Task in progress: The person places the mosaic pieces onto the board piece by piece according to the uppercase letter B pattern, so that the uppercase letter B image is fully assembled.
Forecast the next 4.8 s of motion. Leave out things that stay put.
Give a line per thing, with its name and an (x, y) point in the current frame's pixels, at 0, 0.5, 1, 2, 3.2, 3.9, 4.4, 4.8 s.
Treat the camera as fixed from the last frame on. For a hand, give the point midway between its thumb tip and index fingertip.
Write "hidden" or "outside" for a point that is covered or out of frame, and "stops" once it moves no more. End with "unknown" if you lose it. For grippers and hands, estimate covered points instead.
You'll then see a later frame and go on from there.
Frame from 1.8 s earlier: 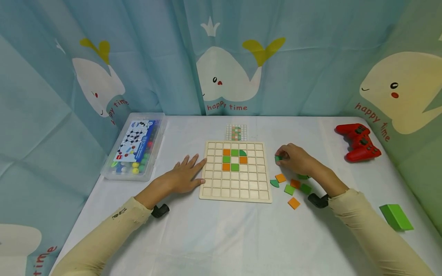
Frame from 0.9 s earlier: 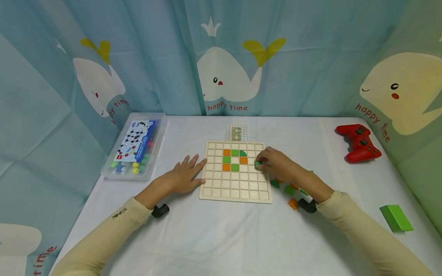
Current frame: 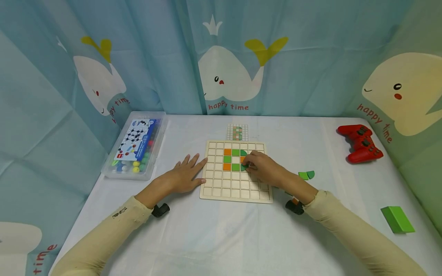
light green square tile: (303, 176) (303, 176) (303, 176) (300, 171) (233, 170) (227, 175) stops
right hand: (254, 169) (264, 162) (301, 163) (308, 172) (241, 173) (236, 179) (264, 168) (287, 175)

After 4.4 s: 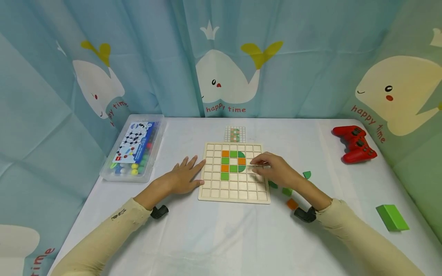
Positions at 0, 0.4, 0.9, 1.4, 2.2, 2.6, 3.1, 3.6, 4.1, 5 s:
orange square tile: (278, 179) (278, 179) (278, 177) (275, 173) (237, 175) (234, 177) stops
dark green quarter-circle tile: (307, 175) (307, 175) (307, 175) (307, 175) (307, 175) (307, 175) (307, 175) (304, 173) (302, 171) (295, 166)
right hand: (261, 168) (283, 175) (285, 179) (284, 173) (246, 176) (242, 180) (248, 177) (304, 170) (312, 173) (304, 167)

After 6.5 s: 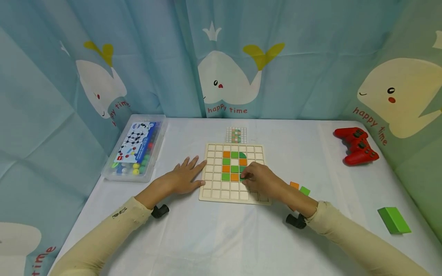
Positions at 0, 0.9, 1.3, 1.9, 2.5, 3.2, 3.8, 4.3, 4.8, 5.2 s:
orange square tile: (294, 186) (293, 185) (289, 182) (289, 175) (269, 171) (228, 183) (225, 185) stops
light green square tile: (288, 192) (288, 192) (288, 192) (288, 192) (288, 192) (288, 192) (288, 192) (288, 192) (288, 191) (287, 180)
right hand: (252, 181) (305, 185) (301, 182) (295, 176) (278, 173) (238, 186) (235, 189) (261, 179) (298, 190) (296, 182)

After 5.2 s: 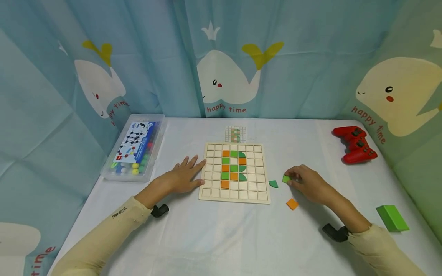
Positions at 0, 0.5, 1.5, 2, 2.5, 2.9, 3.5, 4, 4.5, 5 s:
light green square tile: (286, 179) (286, 176) (266, 176) (244, 185) stops
light green square tile: (303, 190) (303, 190) (303, 190) (303, 190) (303, 190) (303, 189) (304, 188) (301, 185) (257, 181) (227, 192)
right hand: (295, 181) (295, 177) (274, 177) (253, 187) (254, 189) (283, 176) (312, 190) (308, 187) (266, 182) (236, 194)

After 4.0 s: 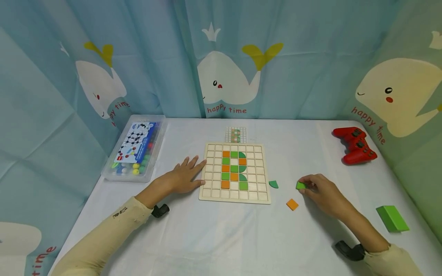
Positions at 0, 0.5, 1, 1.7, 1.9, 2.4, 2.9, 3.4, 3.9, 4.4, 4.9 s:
light green square tile: (300, 186) (257, 181) (228, 192) stops
orange square tile: (292, 205) (292, 205) (292, 205) (292, 205) (292, 205) (292, 204) (292, 204) (293, 202) (286, 194) (247, 190) (234, 196)
right hand: (308, 187) (266, 182) (236, 194) (234, 198) (234, 198) (263, 186) (295, 200) (301, 204) (294, 196) (256, 191) (244, 198)

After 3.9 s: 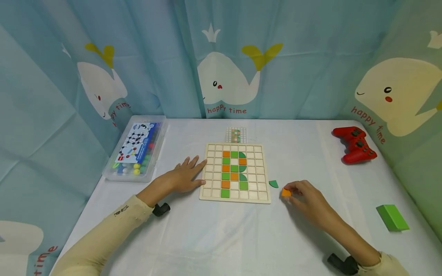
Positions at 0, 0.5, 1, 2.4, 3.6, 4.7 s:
orange square tile: (286, 193) (247, 189) (235, 196) stops
right hand: (294, 195) (255, 191) (244, 198) (281, 185) (281, 181) unknown

